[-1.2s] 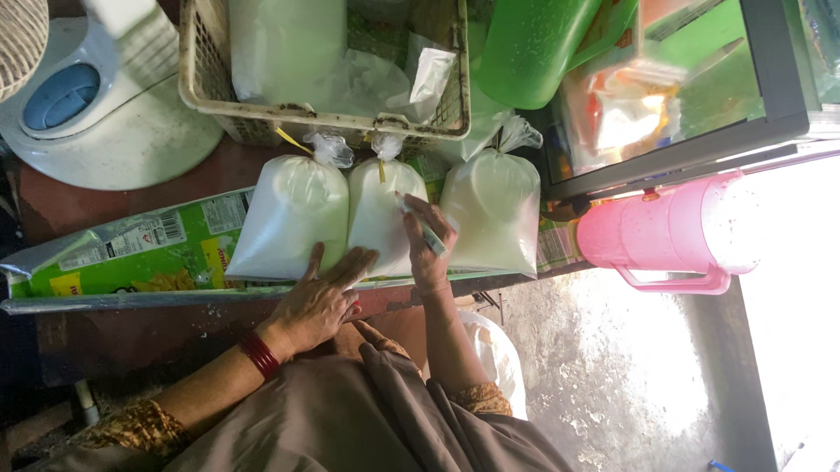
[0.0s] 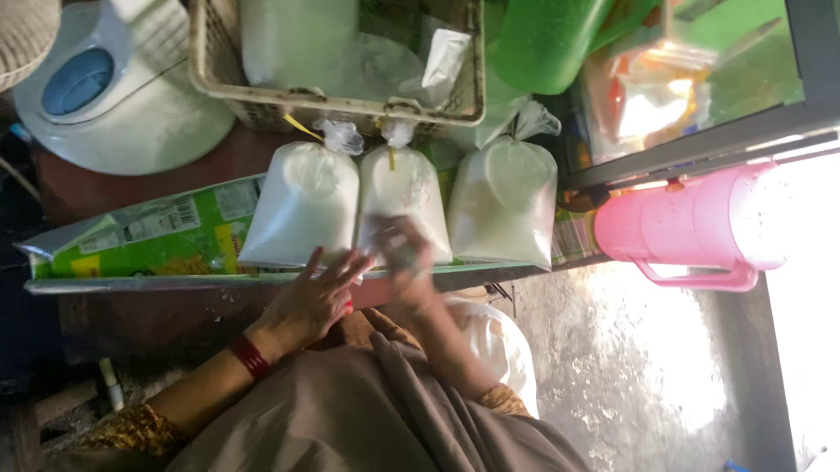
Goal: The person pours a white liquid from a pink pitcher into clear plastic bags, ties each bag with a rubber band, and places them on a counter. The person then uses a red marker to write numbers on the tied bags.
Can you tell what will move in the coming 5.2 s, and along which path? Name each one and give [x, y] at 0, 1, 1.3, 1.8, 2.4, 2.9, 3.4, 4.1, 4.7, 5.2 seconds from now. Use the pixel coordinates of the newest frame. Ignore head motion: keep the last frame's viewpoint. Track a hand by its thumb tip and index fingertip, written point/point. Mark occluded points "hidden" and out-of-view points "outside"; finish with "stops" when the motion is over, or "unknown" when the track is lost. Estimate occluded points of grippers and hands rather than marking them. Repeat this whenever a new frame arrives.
marker pen: [408, 254] [337, 256] [477, 256] [533, 250] [535, 240] [558, 260] [557, 260] [570, 263] [507, 285] [506, 288]
red marker cap: [348, 308] [330, 315] [324, 326] [326, 297] [331, 297] [333, 301] [331, 300] stops
left hand: [351, 311]/[343, 289] [328, 324]/[330, 302] [320, 328]/[328, 304] [329, 307]/[331, 286] [334, 310]/[337, 288] [336, 311]/[337, 289] [335, 306]/[335, 288] [334, 310]/[334, 289] stops
right hand: [387, 235]/[375, 223] [319, 240]/[314, 229] [489, 235]/[482, 210] [518, 232]/[521, 216] [522, 231]/[522, 215] [543, 238]/[542, 223] [550, 243]/[546, 231] [561, 243]/[560, 230] [495, 269]/[498, 253] [492, 269]/[490, 265]

